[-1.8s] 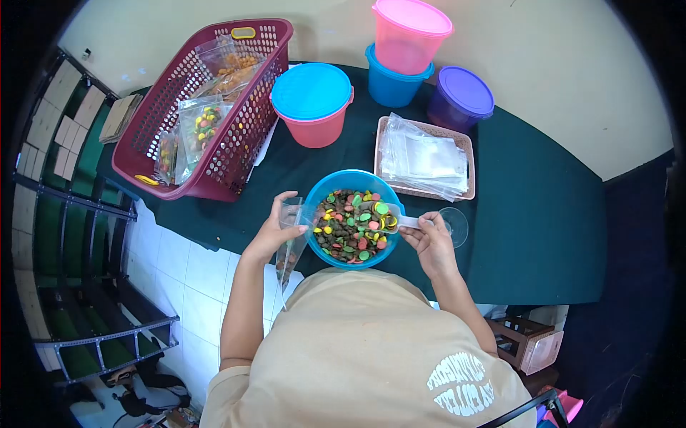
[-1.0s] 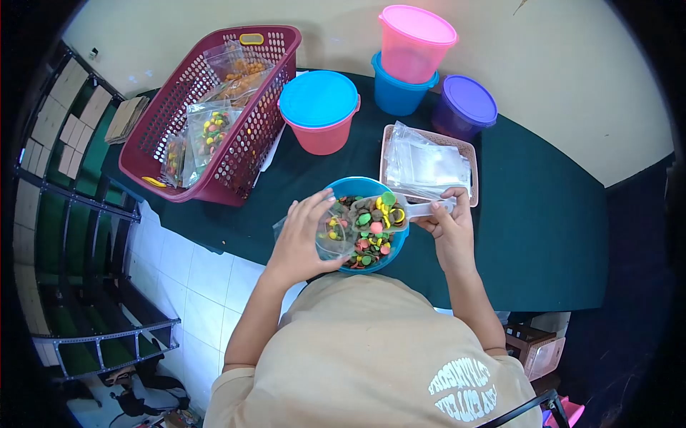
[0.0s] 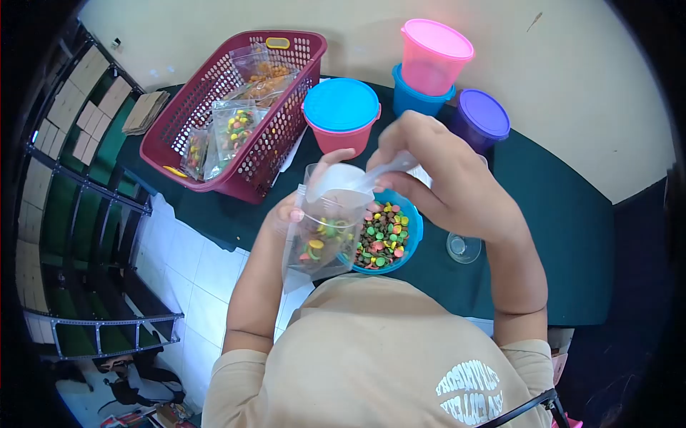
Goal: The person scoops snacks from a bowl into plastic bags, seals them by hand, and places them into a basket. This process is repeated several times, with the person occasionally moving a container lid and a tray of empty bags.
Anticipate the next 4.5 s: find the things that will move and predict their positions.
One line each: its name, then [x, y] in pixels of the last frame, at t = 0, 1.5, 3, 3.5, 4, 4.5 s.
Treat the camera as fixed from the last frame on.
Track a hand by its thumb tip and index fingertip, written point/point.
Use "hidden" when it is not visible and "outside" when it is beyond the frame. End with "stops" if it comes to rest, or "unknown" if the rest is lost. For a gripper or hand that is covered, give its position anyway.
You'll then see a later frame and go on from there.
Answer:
clear plastic scoop: [354, 181] [400, 243] [368, 198] [480, 252] [469, 251] [469, 251]
clear zip bag: [322, 233] [329, 238] [339, 229] [285, 218] [263, 202] [250, 212]
left hand: [300, 219]/[356, 154] [349, 232]/[344, 195] [344, 240]/[344, 161] [238, 219]/[256, 149] [252, 200]/[236, 154] [257, 230]/[238, 177]
right hand: [382, 182]/[384, 160] [420, 247]/[425, 247] [410, 223]/[409, 211] [498, 256]/[499, 256] [478, 249]/[490, 246] [344, 131]/[340, 122]

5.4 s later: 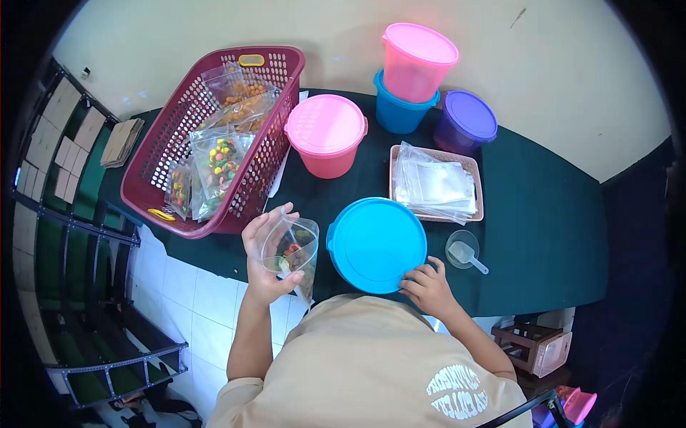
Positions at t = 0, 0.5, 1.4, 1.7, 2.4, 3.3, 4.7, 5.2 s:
clear zip bag: [290, 254] [337, 273] [394, 263] [395, 271] [399, 279] [399, 287] [403, 277] [403, 219]
left hand: [304, 276]/[263, 213] [317, 297]/[330, 186] [363, 274]/[358, 253] [368, 271]/[362, 266] [374, 283]/[369, 276] [389, 280]/[384, 277] [384, 279]/[377, 282] [413, 282]/[400, 237]
right hand: [403, 291]/[403, 286] [371, 284]/[369, 240] [413, 275]/[413, 238] [421, 271]/[415, 249] [430, 271]/[430, 268] [406, 280]/[408, 271] [434, 244]/[433, 244] [416, 268]/[415, 255]

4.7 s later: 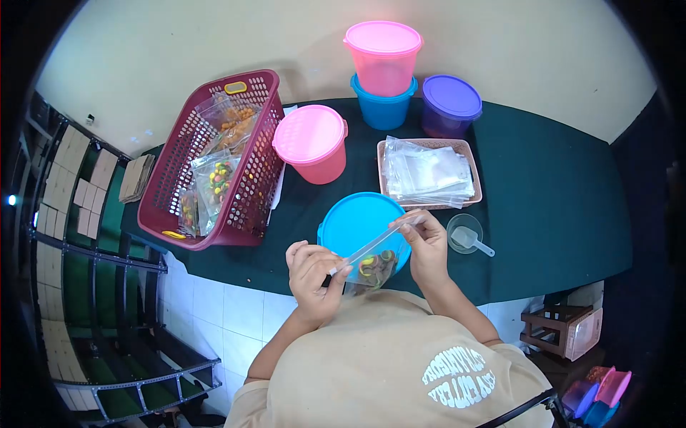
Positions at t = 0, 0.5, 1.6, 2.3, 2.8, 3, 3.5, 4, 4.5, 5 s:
clear zip bag: [371, 262] [353, 202] [290, 247] [228, 108] [192, 176] [187, 174] [196, 191] [190, 192] [188, 201] [188, 201]
left hand: [350, 265]/[343, 268] [367, 263]/[348, 221] [208, 229]/[226, 226] [144, 227]/[150, 214] [170, 187]/[173, 180] [167, 186]/[167, 176] [174, 190]/[177, 176] [173, 193]/[173, 179] [171, 230]/[173, 226] [263, 253]/[268, 248]
right hand: [401, 227]/[402, 227] [370, 249]/[368, 237] [309, 301]/[297, 245] [217, 145]/[225, 129] [191, 195]/[201, 192] [194, 190]/[200, 185] [196, 167]/[203, 153] [295, 239]/[288, 233] [408, 198]/[420, 191] [422, 186]/[426, 192]

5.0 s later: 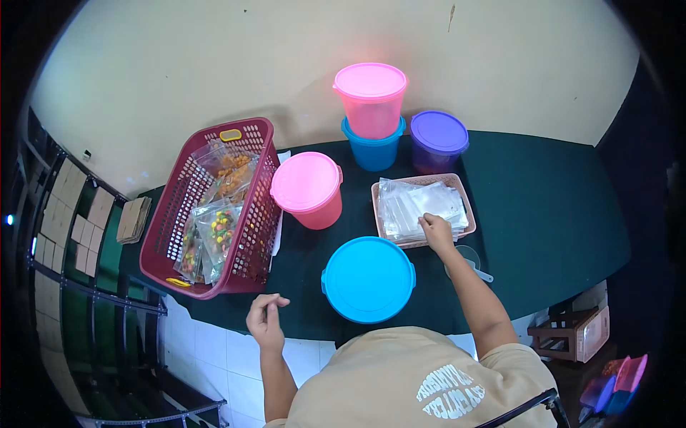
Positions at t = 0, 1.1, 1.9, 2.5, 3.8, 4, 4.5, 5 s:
clear plastic scoop: [479, 273] [479, 273] [479, 273] [479, 273] [479, 273] [479, 273] [467, 260] [390, 258]
clear zip bag: [420, 211] [366, 289] [358, 296] [344, 320] [267, 298] [296, 304] [309, 289] [312, 284]
left hand: [272, 302]/[277, 297] [386, 332]/[361, 290] [382, 359]/[355, 314] [364, 342]/[327, 326] [282, 319]/[252, 282] [297, 316]/[289, 273] [316, 301]/[297, 269] [328, 292]/[295, 271]
right hand: [417, 224]/[422, 229] [378, 301]/[380, 305] [383, 313]/[375, 306] [377, 319]/[368, 308] [426, 232]/[432, 219] [480, 271]/[492, 260] [472, 274]/[478, 271] [399, 275]/[399, 268]

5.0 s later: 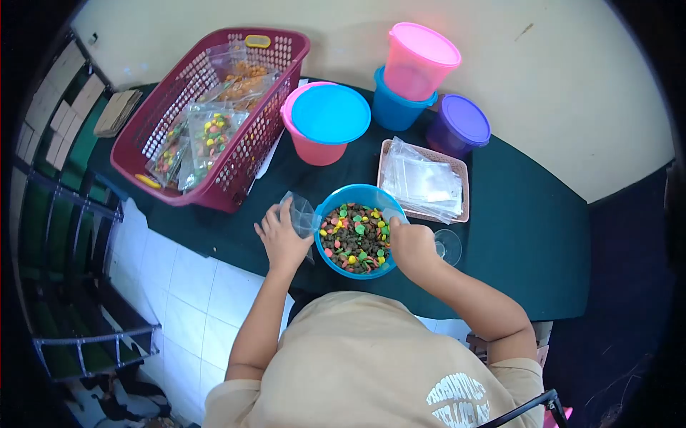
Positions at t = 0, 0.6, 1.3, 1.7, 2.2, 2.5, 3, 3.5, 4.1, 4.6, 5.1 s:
clear plastic scoop: [392, 216] [384, 227] [380, 242] [401, 242] [387, 253] [391, 260] [390, 236] [425, 230] [387, 265] [396, 257] [410, 237]
clear zip bag: [300, 218] [339, 221] [313, 238] [338, 248] [366, 266] [359, 268] [353, 271] [304, 247] [323, 253] [328, 255] [332, 248]
left hand: [313, 233]/[287, 200] [349, 245]/[330, 201] [317, 262]/[304, 217] [335, 273]/[335, 220] [361, 284]/[369, 230] [373, 302]/[371, 209] [326, 258]/[414, 195] [326, 253]/[302, 192] [340, 246]/[321, 217] [347, 255]/[331, 211] [345, 268]/[335, 217]
right hand: [397, 236]/[399, 230] [390, 233]/[391, 230] [401, 244]/[393, 250] [424, 247]/[428, 250] [406, 249]/[413, 251] [418, 251]/[419, 234] [390, 229]/[386, 215] [453, 206]/[453, 206] [404, 273]/[403, 271] [417, 263]/[413, 263] [445, 239]/[442, 238]

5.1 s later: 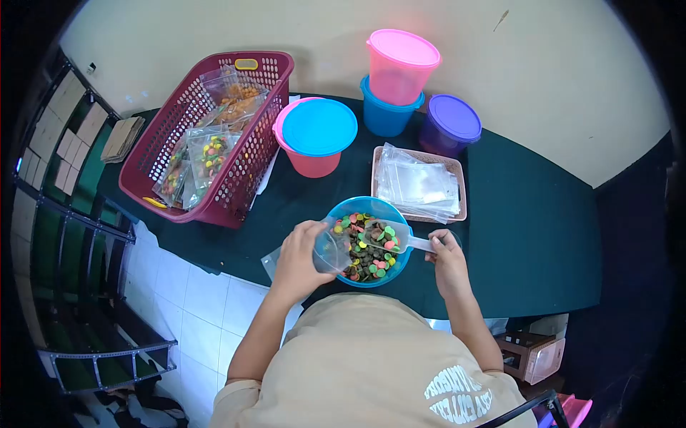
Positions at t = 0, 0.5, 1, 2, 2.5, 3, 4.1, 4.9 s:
clear plastic scoop: [397, 239] [385, 243] [353, 229] [353, 236] [371, 246] [397, 238] [410, 233] [447, 255]
clear zip bag: [322, 254] [326, 260] [327, 258] [315, 268] [324, 265] [311, 260] [320, 242] [268, 257]
left hand: [335, 272]/[322, 224] [345, 280]/[345, 234] [307, 253]/[362, 197] [320, 243]/[312, 225] [338, 258]/[330, 222] [324, 254]/[311, 225] [342, 270]/[312, 221] [210, 228]/[253, 184]
right hand: [433, 238]/[431, 237] [419, 234]/[419, 229] [378, 208]/[372, 197] [369, 252]/[370, 249] [395, 251]/[395, 250] [428, 237]/[427, 240] [455, 259]/[456, 251] [460, 265]/[462, 261]

